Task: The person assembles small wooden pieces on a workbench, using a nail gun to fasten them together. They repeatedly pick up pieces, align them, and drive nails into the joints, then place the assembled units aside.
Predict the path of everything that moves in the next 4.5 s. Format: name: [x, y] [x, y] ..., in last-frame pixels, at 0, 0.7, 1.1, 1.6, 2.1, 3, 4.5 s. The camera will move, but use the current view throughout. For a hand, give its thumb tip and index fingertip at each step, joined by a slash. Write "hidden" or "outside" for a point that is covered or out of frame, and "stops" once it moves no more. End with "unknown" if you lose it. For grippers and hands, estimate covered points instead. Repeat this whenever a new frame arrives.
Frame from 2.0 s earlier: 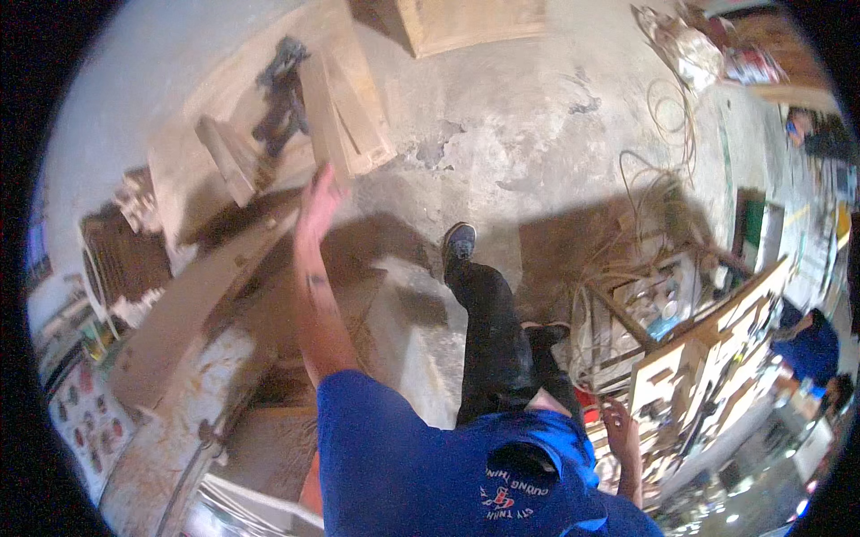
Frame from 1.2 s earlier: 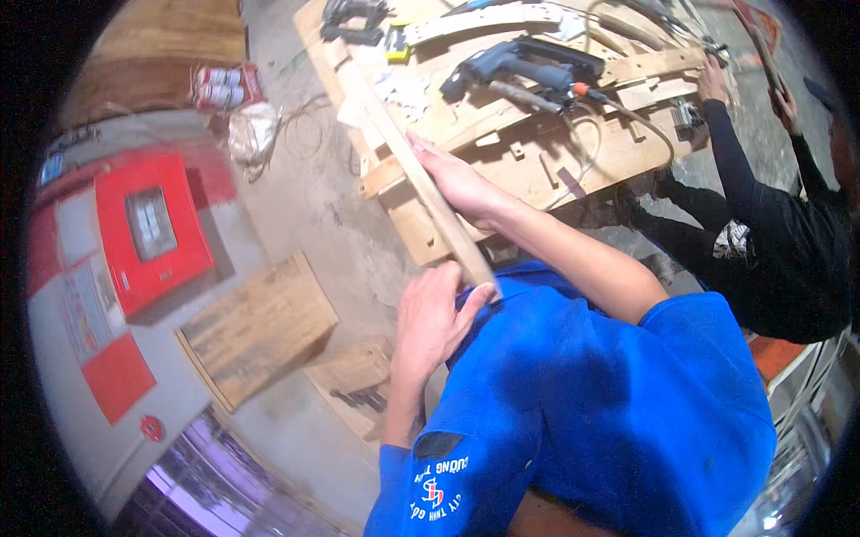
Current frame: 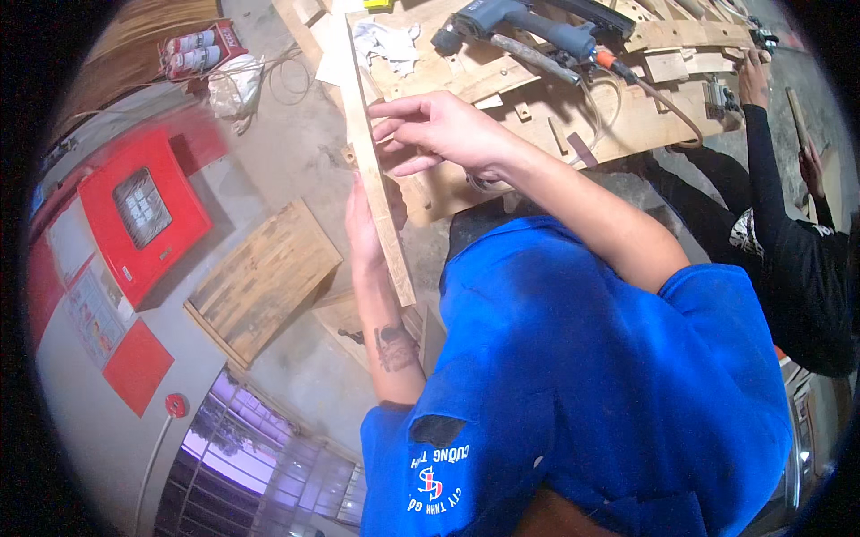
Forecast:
long curved wooden slat: [370, 168] [463, 166] [461, 129] [462, 130] [467, 123] [479, 84] [414, 143]
left hand: [353, 169]/[382, 182] [399, 194]/[400, 197] [387, 163]/[389, 158] [390, 158]/[385, 156] [393, 155]/[386, 155] [473, 118]/[450, 110] [406, 178]/[399, 162]
right hand: [384, 131]/[370, 117] [511, 130]/[503, 141] [506, 110]/[517, 112] [501, 108]/[505, 114] [513, 97]/[508, 99] outside [417, 127]/[393, 64]

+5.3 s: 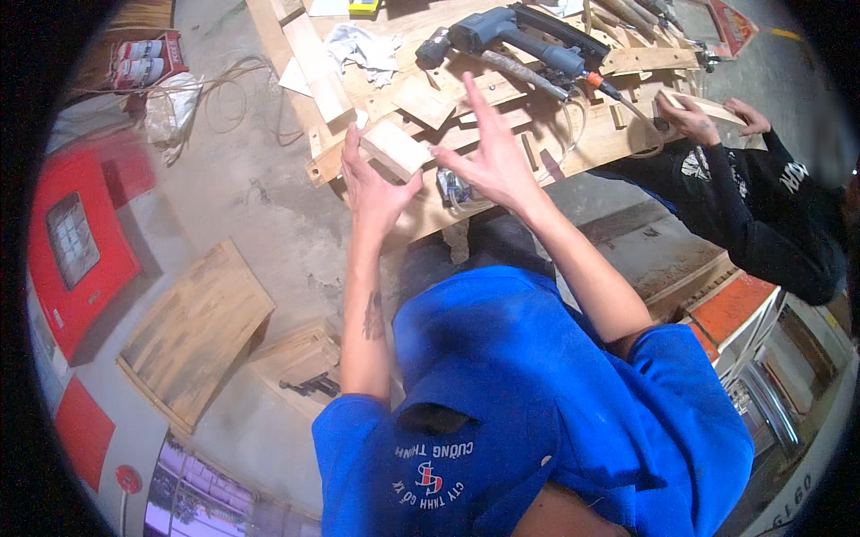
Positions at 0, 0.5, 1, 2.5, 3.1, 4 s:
small wooden block: [395, 148] [441, 171] [465, 158] [622, 173] [646, 179] [661, 160]
left hand: [420, 172]/[352, 122] [440, 222]/[399, 149] [457, 225]/[424, 165] [598, 218]/[596, 131] [637, 230]/[619, 114] [651, 224]/[587, 86]
right hand: [436, 155]/[470, 76] [449, 198]/[461, 90] [493, 168]/[481, 86] [631, 215]/[634, 99] [668, 221]/[625, 96] [693, 201]/[647, 79]

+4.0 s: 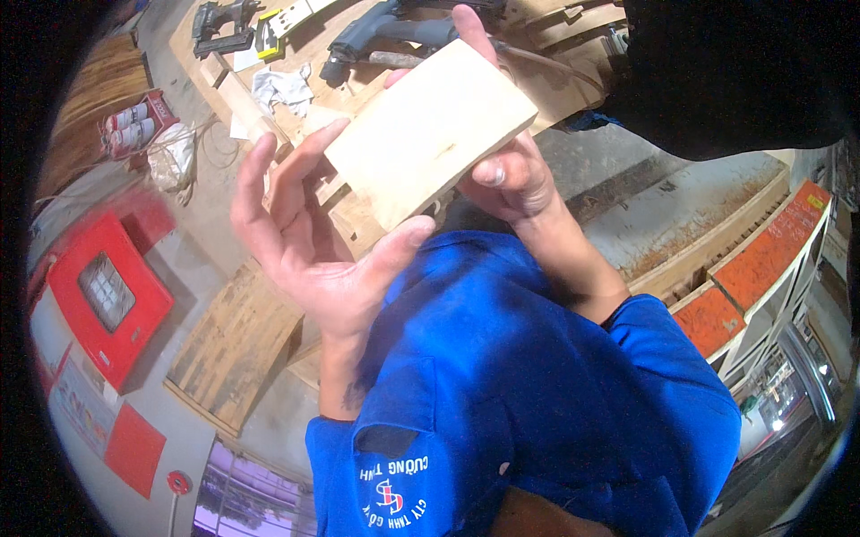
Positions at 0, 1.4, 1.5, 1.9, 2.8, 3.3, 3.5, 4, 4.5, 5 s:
small wooden block: [430, 132] [407, 166] [410, 152] [475, 97] [411, 109] [437, 112] [432, 107] [424, 112] stops
left hand: [434, 220]/[253, 141] [355, 285]/[313, 193] [362, 292]/[317, 198] [333, 277]/[302, 209] [400, 151]/[384, 111] [438, 134]/[419, 104] [431, 133]/[411, 106] [423, 134]/[411, 115] [419, 134]/[413, 121] [428, 133]/[415, 113]
right hand: [484, 170]/[456, 23] [397, 272]/[525, 11] [418, 256]/[503, 15] [570, 118]/[436, 17] [492, 111]/[483, 84] [466, 118]/[476, 108] [457, 106]/[470, 94] [445, 115]/[452, 110] [441, 114]/[450, 111] [433, 112]/[453, 108]

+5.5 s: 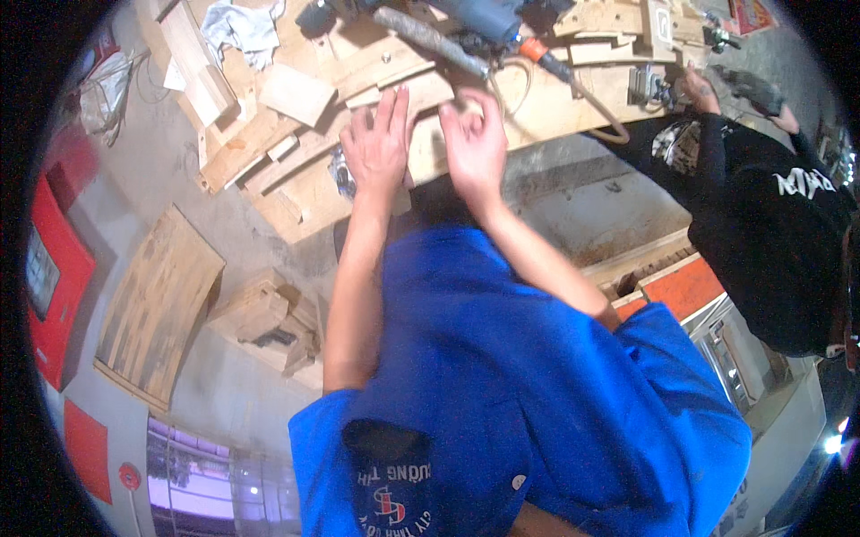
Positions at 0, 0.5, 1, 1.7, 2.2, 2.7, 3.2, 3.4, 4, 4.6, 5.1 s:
small wooden block: [421, 94] [420, 90] [425, 89] [389, 98] [414, 93] [413, 94] [419, 93] [409, 93] [396, 103] stops
gray and blue Yunica nail gun: [470, 16] outside [561, 88] [456, 110] [549, 113] [564, 61] [567, 66] [616, 99] [448, 106] [444, 102] [451, 122]
left hand: [412, 118]/[403, 88] [416, 114]/[409, 82] [407, 117]/[409, 86] [399, 109]/[368, 79] [421, 110]/[378, 80] [422, 111]/[374, 84] [422, 112]/[372, 85] [422, 111]/[368, 87] [391, 111]/[371, 87] [396, 105]/[366, 83] [386, 110]/[367, 86]
right hand: [442, 108]/[455, 101] outside [545, 133]/[557, 123] [466, 141]/[466, 112] [529, 151]/[543, 137] [546, 104]/[556, 112] [552, 110]/[563, 100] [585, 141]/[594, 148] [450, 134]/[456, 116] [454, 136]/[454, 109] [448, 147]/[466, 138]

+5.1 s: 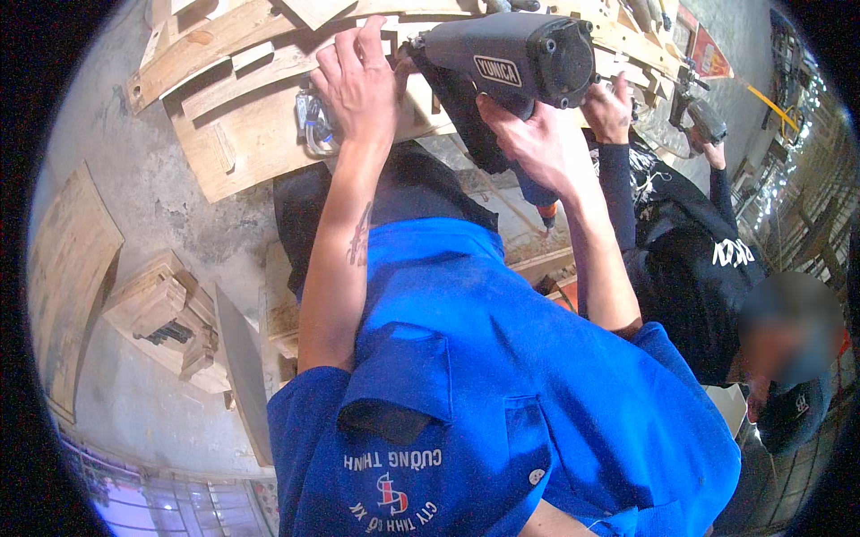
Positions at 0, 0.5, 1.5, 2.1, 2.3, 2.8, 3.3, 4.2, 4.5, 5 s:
small wooden block: [394, 47] [401, 46] [413, 47] [412, 40] [416, 43] [418, 45] [433, 35] stops
small wooden block: [317, 9] [317, 9] [317, 9] [317, 9] [317, 9] [317, 9] [317, 9] [317, 9] [317, 9] outside
gray and blue Yunica nail gun: [500, 70] [506, 72] [545, 76] [548, 68] [547, 68] [546, 72] [512, 44] [529, 139] [518, 137] [500, 158]
left hand: [381, 52]/[378, 16] [395, 56]/[372, 24] [407, 77]/[387, 51] [399, 68]/[387, 42] [400, 70]/[388, 46] [403, 74]/[392, 48] [375, 65]/[369, 44] [377, 47]/[368, 45] [372, 57]/[362, 37] [369, 12]/outside
right hand: [480, 97]/[490, 96] [488, 110]/[491, 90] [518, 108]/[517, 101] [512, 103]/[515, 109] [514, 100]/[513, 103] [514, 105]/[515, 101] [491, 88]/[497, 70] [511, 171]/[513, 144] [502, 179]/[502, 152] [476, 195]/[481, 169]

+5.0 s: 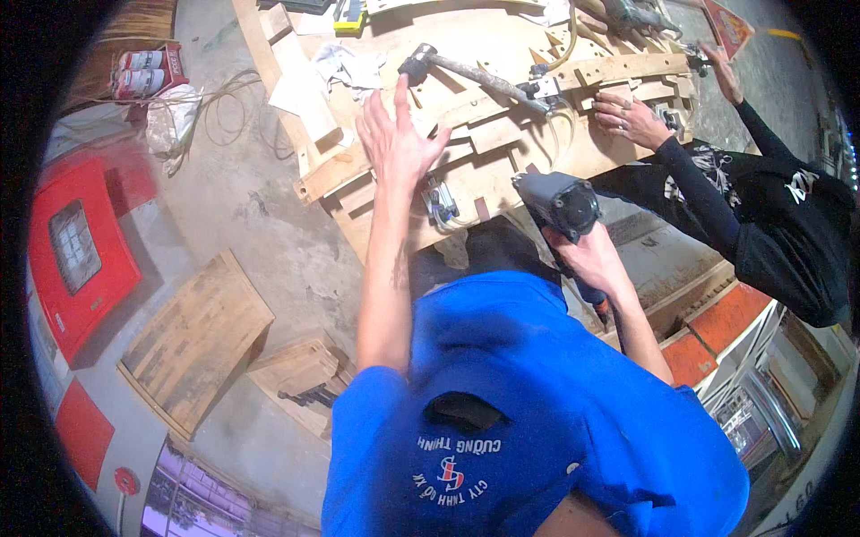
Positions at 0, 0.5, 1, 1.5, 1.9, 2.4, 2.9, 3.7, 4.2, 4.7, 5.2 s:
small wooden block: [407, 124] [357, 152] [351, 205] [357, 192] [360, 193] [363, 194] [362, 195] [363, 192] [364, 191] [360, 193] [352, 198]
gray and blue Yunica nail gun: [559, 204] [532, 205] [522, 194] [532, 196] [503, 196] [408, 179] [415, 167] [415, 190] [410, 188] [399, 201] [391, 183]
left hand: [446, 131]/[401, 75] [386, 165]/[330, 119] [381, 201]/[335, 213] [403, 183]/[352, 206] [373, 210]/[357, 201] [376, 210]/[362, 198] [377, 210]/[362, 197] [382, 206]/[366, 195] [381, 203]/[366, 192] [380, 209]/[365, 194] [370, 209]/[346, 196]
right hand: [549, 234]/[551, 216] [526, 237]/[529, 223] [518, 233]/[518, 206] [530, 240]/[540, 218] [499, 240]/[502, 212] [395, 210]/[414, 193] [403, 204]/[433, 204] [402, 226]/[424, 222] [404, 222]/[410, 208] [397, 231]/[399, 214] [388, 222]/[396, 197]

